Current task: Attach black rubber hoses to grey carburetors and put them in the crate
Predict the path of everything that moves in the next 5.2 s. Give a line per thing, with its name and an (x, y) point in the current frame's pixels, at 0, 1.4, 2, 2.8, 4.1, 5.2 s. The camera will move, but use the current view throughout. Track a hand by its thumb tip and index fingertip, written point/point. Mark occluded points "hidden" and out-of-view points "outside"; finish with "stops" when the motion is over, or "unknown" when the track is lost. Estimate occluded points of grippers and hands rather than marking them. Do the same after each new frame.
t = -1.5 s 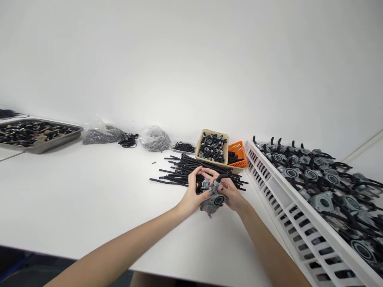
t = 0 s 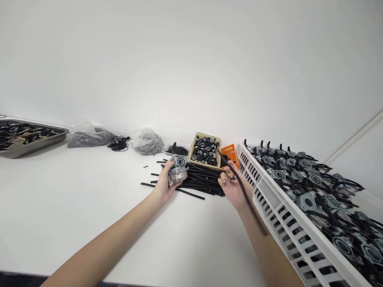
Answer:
grey carburetor: (178, 170) (187, 176) (184, 176) (182, 177) (188, 179) (191, 193)
black rubber hose: (242, 188) (231, 184) (224, 186) (222, 199) (198, 173) (197, 167)
left hand: (174, 161)/(174, 161) (187, 169)/(182, 163) (184, 169)/(178, 164) (183, 170)/(175, 168) (183, 170)/(186, 167) (186, 170)/(197, 182)
right hand: (231, 173)/(226, 167) (198, 183)/(198, 188) (196, 184)/(200, 191) (192, 188)/(197, 193) (196, 188)/(198, 178) (190, 212)/(196, 173)

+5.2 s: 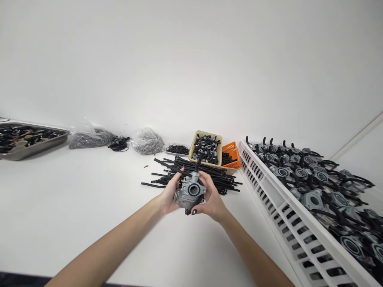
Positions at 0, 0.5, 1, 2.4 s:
grey carburetor: (191, 192) (185, 176) (183, 174) (191, 181)
black rubber hose: (197, 166) (190, 186) (191, 184) (194, 183)
left hand: (186, 169)/(197, 181) (184, 167)/(181, 160) (185, 170)/(180, 161) (192, 175)/(189, 165)
right hand: (190, 212)/(197, 172) (203, 178)/(204, 176) (196, 188)/(192, 187) (196, 185)/(196, 171)

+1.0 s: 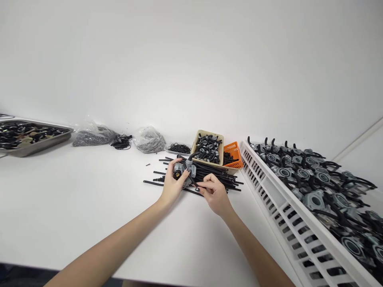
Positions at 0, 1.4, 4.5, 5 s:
grey carburetor: (185, 172) (193, 180) (343, 194) hidden
left hand: (187, 168)/(182, 160) (194, 173)/(191, 164) unknown
right hand: (198, 186)/(194, 186) (198, 183)/(197, 170) (354, 205)/(348, 185) outside

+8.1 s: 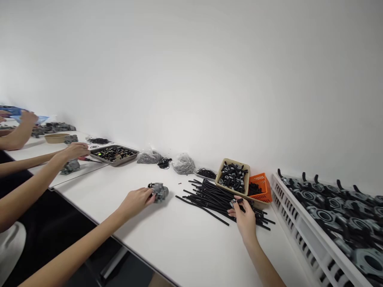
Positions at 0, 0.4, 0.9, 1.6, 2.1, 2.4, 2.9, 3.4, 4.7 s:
grey carburetor: (159, 192) (210, 231) (217, 221) stops
carburetor cap with black elbow: (236, 203) (235, 201) (226, 203) stops
left hand: (156, 194)/(152, 198) (219, 220)/(209, 222) (218, 229)/(222, 207) (216, 223)/(220, 205) stops
right hand: (234, 198)/(235, 196) (233, 198)/(235, 195) (227, 202)/(225, 197) (225, 202)/(223, 198) (223, 204)/(223, 199) (220, 205)/(222, 199) (226, 206)/(227, 208) (223, 208)/(225, 208) (221, 210)/(222, 204)

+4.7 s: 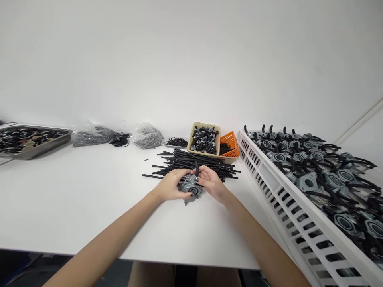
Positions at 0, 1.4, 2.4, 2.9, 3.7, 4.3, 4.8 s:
grey carburetor: (191, 187) (190, 187) (191, 186) (191, 187) (190, 188) (199, 205) (202, 228)
black rubber hose: (159, 177) (159, 177) (159, 177) (159, 177) (159, 177) (159, 177) (170, 178)
carburetor cap with black elbow: (196, 171) (198, 173) (197, 173) (197, 175) (196, 175) (210, 179) (222, 209)
left hand: (191, 194)/(194, 173) (192, 195)/(195, 174) (191, 193)/(194, 174) (192, 194)/(194, 175) (191, 192)/(192, 169) (195, 184)/(208, 188) (203, 210)/(216, 211)
right hand: (195, 180)/(195, 173) (196, 173)/(195, 171) (198, 175)/(197, 171) (196, 174)/(196, 172) (194, 178)/(191, 177) (218, 169)/(209, 169) (192, 183)/(190, 185)

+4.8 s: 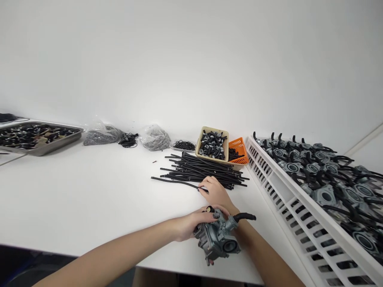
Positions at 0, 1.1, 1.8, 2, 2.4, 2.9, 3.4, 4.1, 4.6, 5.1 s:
grey carburetor: (217, 238) (182, 170) (186, 174) (186, 174) (186, 173) (185, 174) stops
black rubber hose: (181, 183) (235, 177) (237, 201) (239, 200) (237, 204) (236, 209) (233, 213) (234, 220) (233, 223) (234, 230)
carburetor cap with black elbow: (238, 219) (181, 147) (188, 153) (187, 153) (185, 153) stops
left hand: (218, 219)/(230, 220) (174, 160)/(185, 159) (180, 165)/(183, 162) (180, 165)/(183, 162) (180, 166)/(181, 162) (178, 166)/(180, 163) (173, 164)/(179, 162) stops
right hand: (201, 188)/(199, 190) (211, 176)/(210, 175) (199, 183)/(199, 190) (199, 185)/(202, 195) (198, 183)/(202, 195) (197, 187)/(200, 196) (199, 186)/(199, 196) (196, 187)/(196, 195) (195, 186)/(194, 195) (194, 186)/(191, 195)

